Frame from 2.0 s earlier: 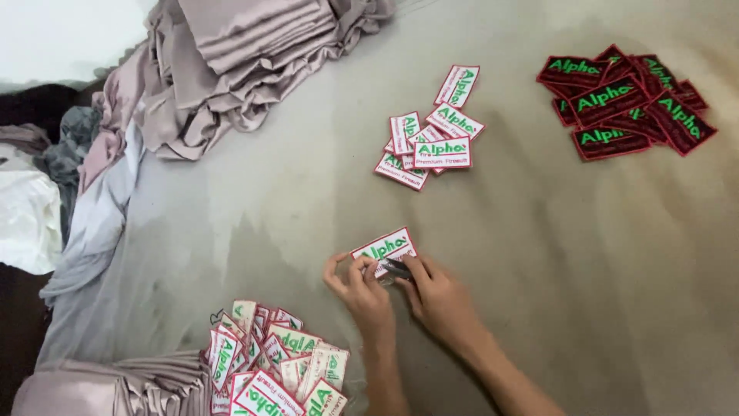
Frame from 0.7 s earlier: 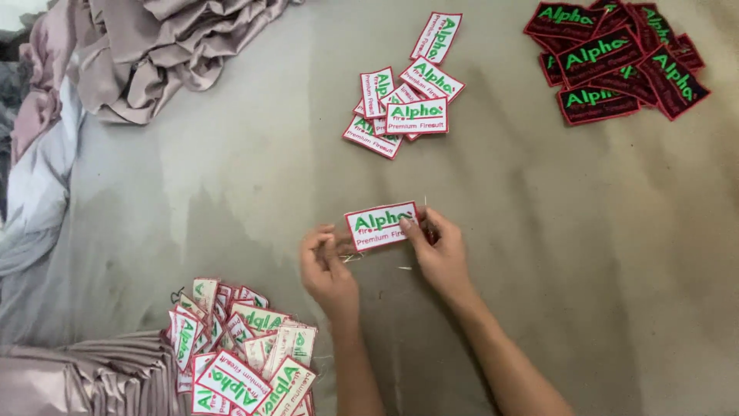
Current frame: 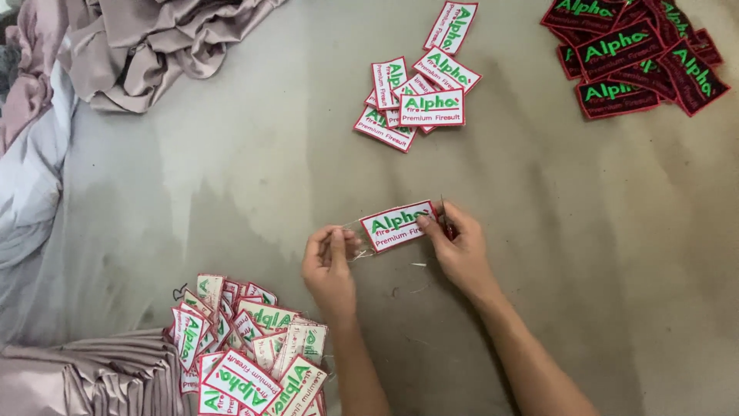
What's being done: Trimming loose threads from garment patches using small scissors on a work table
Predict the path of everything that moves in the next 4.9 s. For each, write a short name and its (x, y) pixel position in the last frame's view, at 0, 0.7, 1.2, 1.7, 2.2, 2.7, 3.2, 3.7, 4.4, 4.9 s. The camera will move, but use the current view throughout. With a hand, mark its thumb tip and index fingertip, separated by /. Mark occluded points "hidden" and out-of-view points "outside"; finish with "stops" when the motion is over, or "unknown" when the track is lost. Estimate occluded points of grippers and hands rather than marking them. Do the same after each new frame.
small black thread snips: (446, 220) (448, 221) (454, 214) (452, 216) (446, 225) (396, 239) (391, 242) (392, 240) (390, 241) (400, 232)
left hand: (336, 233)/(340, 229) (358, 236)/(359, 224) (333, 235)/(321, 219) (352, 231)/(357, 233) (368, 235)/(374, 237) (361, 233)/(370, 239) (361, 234)/(371, 242) (353, 238)/(363, 245) (359, 236)/(367, 242) (376, 235)/(366, 224)
right hand: (424, 218)/(423, 222) (420, 219)/(419, 225) (427, 214)/(424, 219) (426, 218)/(423, 220) (422, 217)/(426, 208) (392, 247)/(399, 231) (392, 249)/(396, 242) (394, 245)/(400, 240) (393, 246)/(398, 243) (395, 239)/(403, 229)

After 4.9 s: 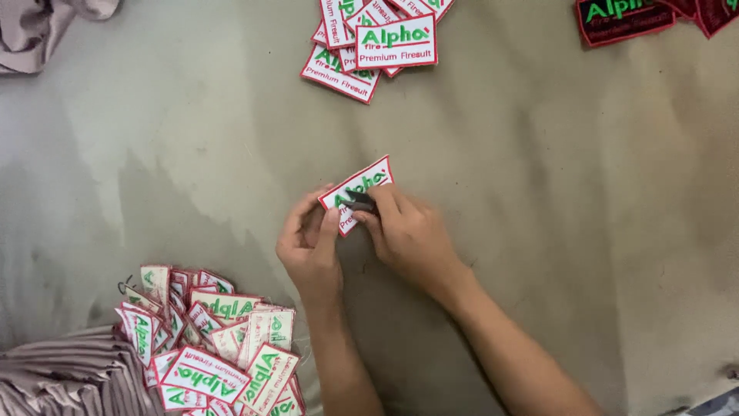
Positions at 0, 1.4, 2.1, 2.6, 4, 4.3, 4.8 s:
white Alpha patch with red border: (358, 195) (358, 197) (357, 196) (357, 194) (370, 177) stops
left hand: (334, 209)/(323, 195) (323, 206)/(319, 192) (326, 206)/(327, 195) (326, 205)/(324, 195) (346, 207)/(340, 190) (338, 207)/(336, 191) (337, 207)/(335, 197)

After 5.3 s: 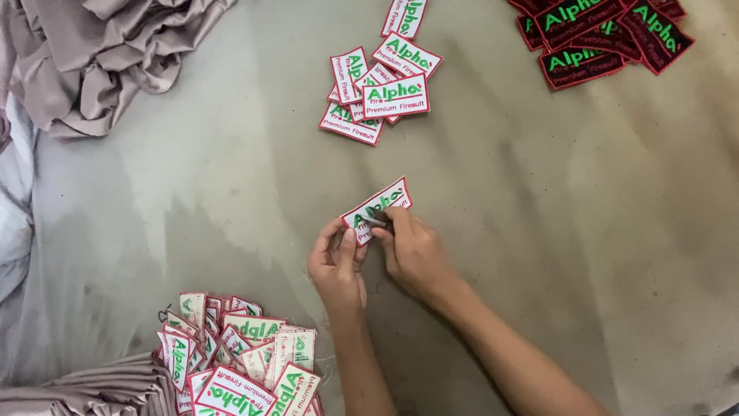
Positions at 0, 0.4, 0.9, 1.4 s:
small black thread snips: (380, 218) (367, 227) (363, 228) (370, 225)
right hand: (374, 228)/(384, 218) (367, 235)/(374, 227) (364, 235)/(372, 231) (380, 227)/(383, 233)

